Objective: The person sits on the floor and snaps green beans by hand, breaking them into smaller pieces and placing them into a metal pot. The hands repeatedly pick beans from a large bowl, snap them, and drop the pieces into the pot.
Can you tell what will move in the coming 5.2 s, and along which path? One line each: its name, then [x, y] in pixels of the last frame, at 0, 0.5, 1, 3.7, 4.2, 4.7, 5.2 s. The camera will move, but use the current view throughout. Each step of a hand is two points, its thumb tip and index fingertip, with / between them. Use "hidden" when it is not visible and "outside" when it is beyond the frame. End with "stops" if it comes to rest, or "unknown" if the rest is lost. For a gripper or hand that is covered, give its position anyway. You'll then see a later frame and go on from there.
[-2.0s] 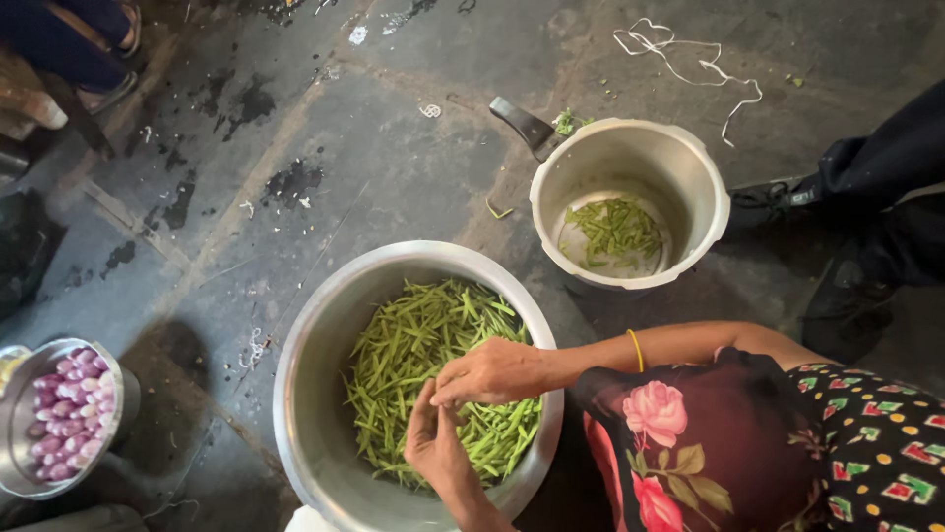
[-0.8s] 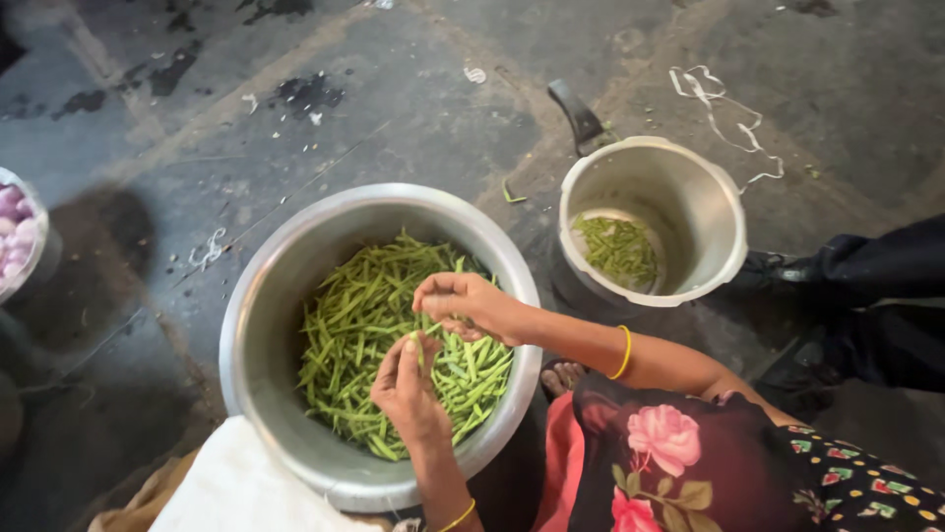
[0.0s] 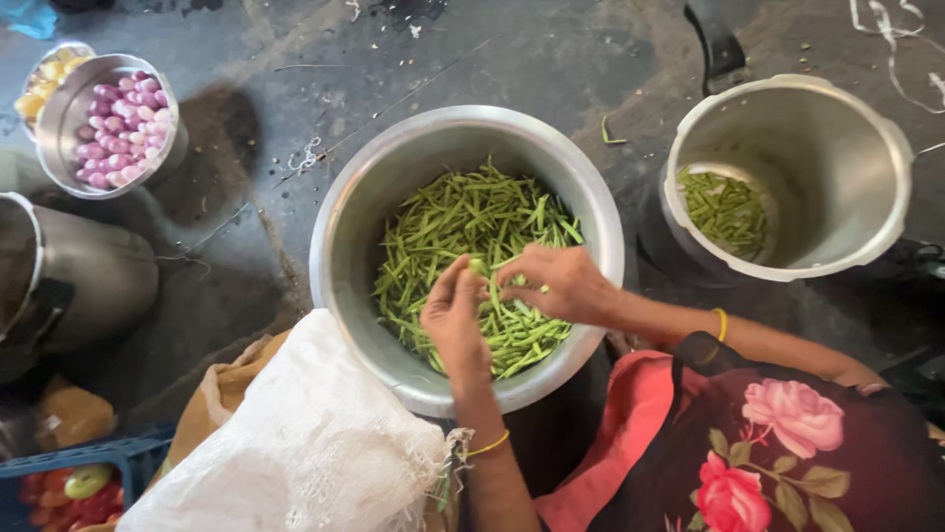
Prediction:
green bean: [481, 270] [502, 274] [524, 264] hidden hidden hidden hidden
left hand: [469, 272]/[462, 255] [494, 283]/[489, 271] [522, 276]/[520, 264] unknown
right hand: [505, 297]/[504, 283] [516, 280]/[511, 266] [531, 241]/[527, 246] [457, 236]/[443, 209] unknown

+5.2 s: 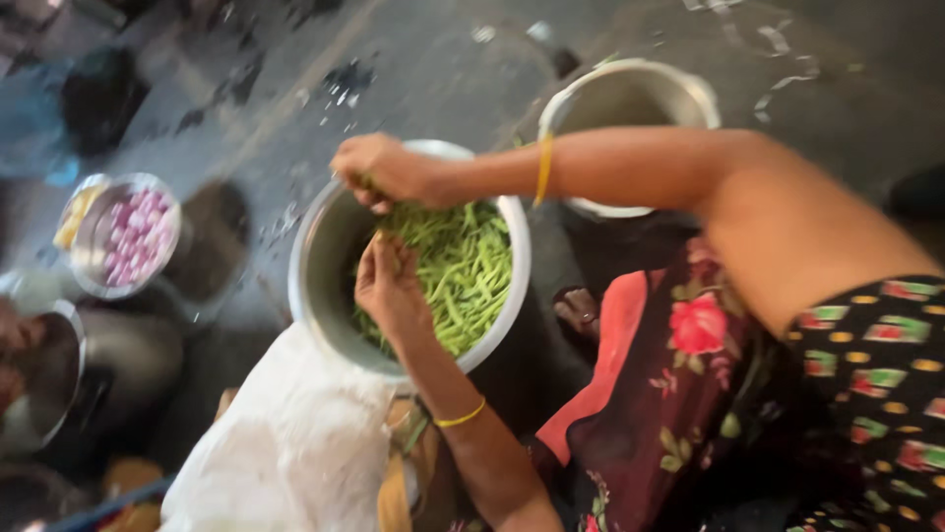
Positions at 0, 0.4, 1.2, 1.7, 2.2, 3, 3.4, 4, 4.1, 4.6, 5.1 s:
green bean: [380, 225] [377, 258] [368, 245] [382, 237] [382, 234] [391, 247] [349, 259] [392, 246] [389, 244] [395, 234] hidden
left hand: [380, 246]/[383, 235] [366, 257]/[371, 251] [369, 259]/[366, 243] [386, 253]/[376, 242] [385, 246]/[386, 232] [383, 250]/[389, 234] [354, 266]/[353, 253] [390, 248]/[392, 246] [385, 251]/[392, 244] [387, 243]/[391, 242] [424, 234]/[429, 233]
right hand: [349, 188]/[334, 181] [364, 247]/[368, 238] [401, 271]/[391, 252] [398, 231]/[402, 222] [375, 227]/[377, 220] [387, 235]/[381, 222] [422, 265]/[412, 264] [398, 238]/[395, 233] [393, 239]/[391, 232] [401, 234]/[395, 221] [396, 193]/[404, 199]

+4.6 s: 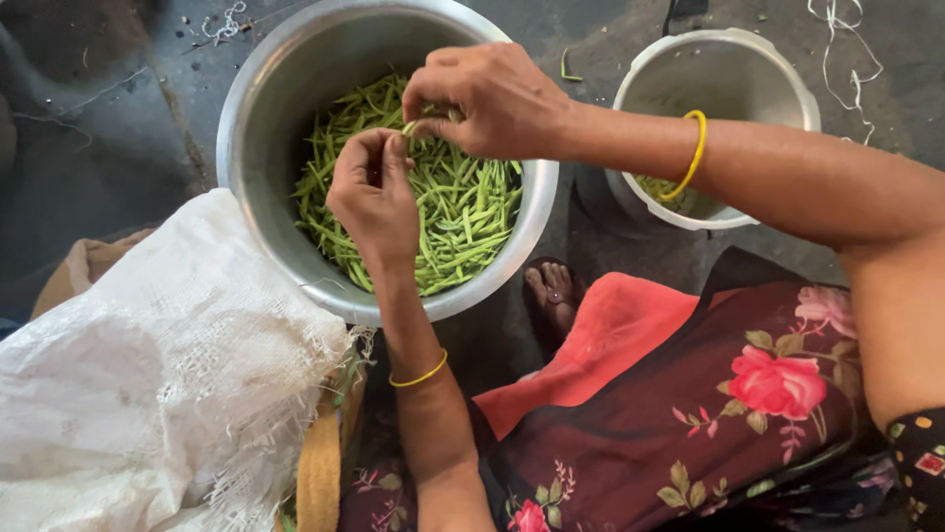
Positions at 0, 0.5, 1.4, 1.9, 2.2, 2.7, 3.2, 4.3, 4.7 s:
green bean: hidden hidden hidden [407, 159] [373, 161] [351, 160] [331, 159] [356, 155] [360, 147]
left hand: [396, 135]/[400, 136] [437, 139]/[442, 140] [459, 219]/[464, 210] [416, 181]/[407, 170] [374, 170]/[374, 161] [352, 174]/[364, 160] [324, 169]/[343, 159] [353, 161]/[349, 146] [356, 158]/[361, 142]
right hand: [422, 133]/[421, 112] [435, 72]/[439, 83] [535, 110]/[519, 109] [416, 154]/[406, 145] [374, 147]/[363, 138] [370, 158]/[357, 150] [377, 180]/[373, 170] [369, 155]/[353, 145] [350, 98]/[349, 94]

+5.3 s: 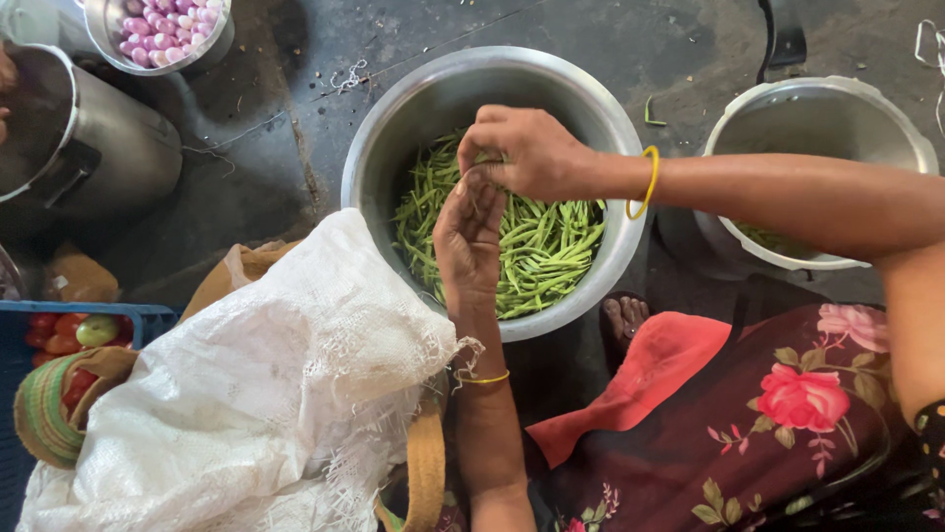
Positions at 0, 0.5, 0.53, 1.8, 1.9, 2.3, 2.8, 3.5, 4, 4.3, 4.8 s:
green bean: [477, 164] [468, 182] [463, 187] hidden hidden hidden hidden hidden hidden hidden hidden
green bean: hidden hidden hidden hidden hidden [510, 185] [508, 171] [516, 198] [482, 188] [497, 181] [497, 196]
left hand: [454, 189]/[467, 176] [459, 191]/[451, 170] [461, 191]/[452, 169] [529, 237]/[530, 241] [539, 242]/[539, 236] [512, 195]/[510, 178] [506, 180]/[501, 166] [490, 179]/[504, 169] [465, 175]/[480, 176] [482, 168]/[495, 171] [479, 173]/[500, 182]
right hand: [473, 181]/[471, 169] [484, 190]/[466, 178] [486, 188]/[465, 178] [536, 198]/[532, 203] [541, 212]/[535, 207] [525, 183]/[518, 173] [523, 173]/[523, 166] [513, 174]/[521, 165] [514, 199]/[517, 187] [501, 167]/[497, 148] [518, 204]/[512, 191]

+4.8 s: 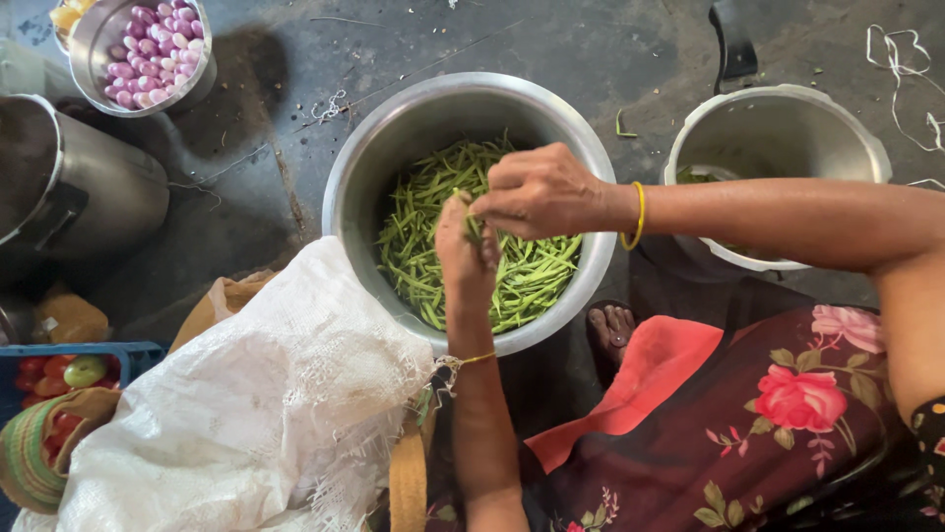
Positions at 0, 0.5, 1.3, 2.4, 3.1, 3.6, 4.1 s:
green bean: [470, 217] [478, 225] [471, 193] [499, 192] [461, 205] [454, 193] [461, 196]
left hand: [452, 195]/[473, 203] [466, 197]/[484, 195] [472, 210]/[460, 192] [497, 200]/[497, 191] [454, 199]/[462, 190] [449, 197]/[455, 197] [464, 204]/[469, 190]
right hand: [489, 224]/[481, 212] [479, 217]/[467, 208] [498, 180]/[488, 177] [472, 119]/[460, 120] [471, 204]/[473, 192] [476, 205]/[456, 183] [475, 192]/[468, 179]

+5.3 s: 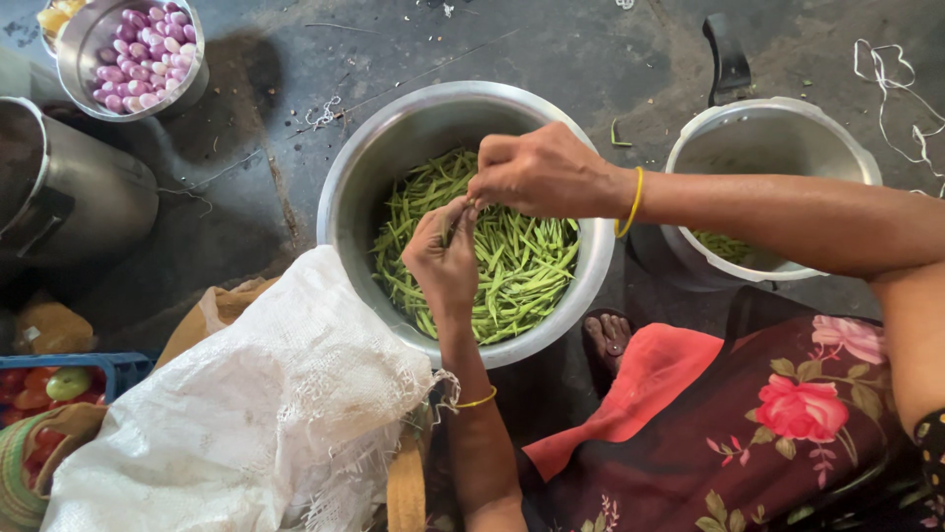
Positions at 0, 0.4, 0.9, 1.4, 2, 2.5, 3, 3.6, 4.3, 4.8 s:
green bean: hidden [470, 201] [438, 193] [458, 185] [437, 206] [447, 199] [446, 209] [468, 201] stops
left hand: [472, 208]/[465, 194] [457, 211]/[457, 200] [452, 204]/[463, 203] [477, 204]/[479, 208] [451, 205]/[449, 199] [470, 209]/[469, 201] [458, 203]/[458, 200] [468, 205]/[461, 194] [451, 206]/[454, 197] [453, 206]/[463, 194]
right hand: [485, 202]/[478, 193] [492, 191]/[477, 181] [487, 204]/[481, 196] [489, 182]/[489, 174] [483, 210]/[474, 196] [491, 208]/[482, 196] [484, 215]/[471, 194] [493, 196]/[477, 189] [480, 94]/[463, 112] [473, 206]/[465, 192]

